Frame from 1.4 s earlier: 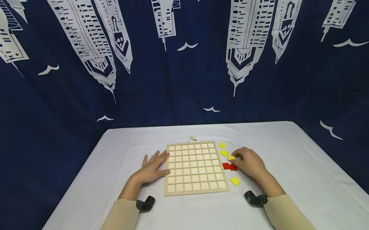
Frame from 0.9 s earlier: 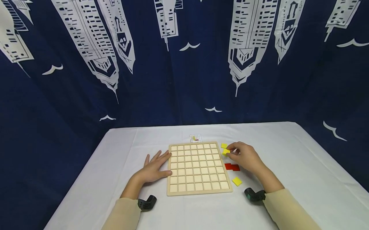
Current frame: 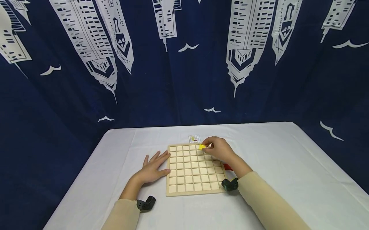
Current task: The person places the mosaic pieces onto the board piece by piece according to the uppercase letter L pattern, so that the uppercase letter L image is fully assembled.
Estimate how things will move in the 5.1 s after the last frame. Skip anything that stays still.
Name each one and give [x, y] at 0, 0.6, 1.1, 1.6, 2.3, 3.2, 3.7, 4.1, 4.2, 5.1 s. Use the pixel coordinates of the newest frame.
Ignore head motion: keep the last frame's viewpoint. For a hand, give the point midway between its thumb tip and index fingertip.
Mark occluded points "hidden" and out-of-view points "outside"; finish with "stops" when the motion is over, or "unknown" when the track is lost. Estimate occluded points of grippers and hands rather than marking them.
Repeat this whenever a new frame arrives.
yellow square tile: [202, 147] [190, 151] [187, 153] stops
right hand: [207, 148] [194, 152] [191, 153] [191, 153] [191, 153] [209, 141] [223, 141] [227, 145] [227, 148] [229, 154]

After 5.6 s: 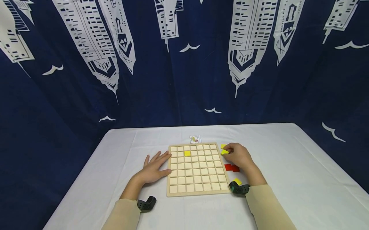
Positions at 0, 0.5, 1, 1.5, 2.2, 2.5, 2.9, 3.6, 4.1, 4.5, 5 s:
yellow square tile: [225, 152] [219, 150] [205, 153] [193, 157] [191, 159] [190, 159] stops
right hand: [228, 153] [222, 151] [207, 154] [197, 159] [194, 160] [193, 159] [193, 159] [193, 157] [204, 146] [216, 142] [226, 144]

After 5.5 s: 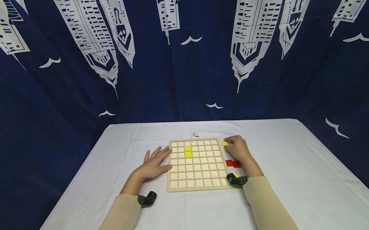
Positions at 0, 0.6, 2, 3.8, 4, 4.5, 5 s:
yellow square tile: [225, 143] [224, 145] [202, 148] [189, 160] stops
right hand: [229, 144] [229, 145] [205, 149] [193, 161] [193, 161] [201, 149] [218, 151]

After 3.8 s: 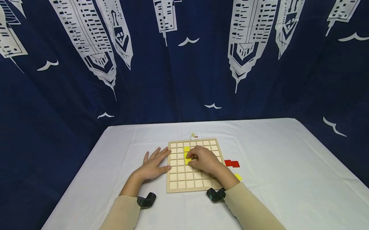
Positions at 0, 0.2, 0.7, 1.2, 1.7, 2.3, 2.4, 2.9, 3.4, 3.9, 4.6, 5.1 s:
yellow square tile: [239, 177] [239, 177] [239, 177] [239, 177] [239, 177] [239, 177] [237, 177] [236, 176] [234, 171] [216, 161] [192, 164] [189, 167]
right hand: [192, 162] [192, 162] [200, 149] [216, 151] [232, 163] [238, 177] [239, 178] [239, 178] [237, 172] [220, 164] [196, 165] [192, 169]

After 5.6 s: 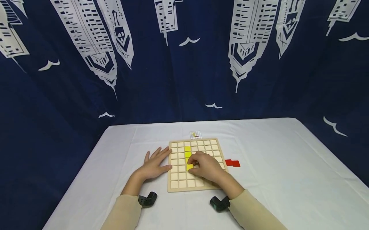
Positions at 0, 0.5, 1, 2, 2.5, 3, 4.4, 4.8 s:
red square tile: [229, 162] [229, 162] [229, 162] [229, 162] [229, 162] [228, 161] [209, 158] [203, 164]
right hand: [193, 168] [193, 168] [209, 155] [232, 161] [232, 162] [233, 161] [214, 160] [206, 165]

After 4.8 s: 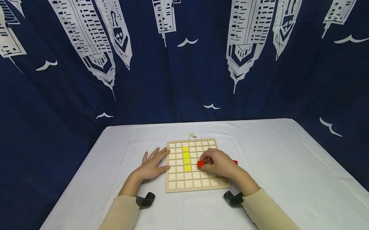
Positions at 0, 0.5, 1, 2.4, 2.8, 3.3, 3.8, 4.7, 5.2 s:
red square tile: [235, 162] [235, 162] [235, 162] [235, 162] [235, 162] [234, 163] [233, 162] [216, 161] [206, 164]
right hand: [204, 166] [202, 168] [199, 168] [220, 154] [231, 155] [235, 163] [235, 163] [219, 163] [207, 166]

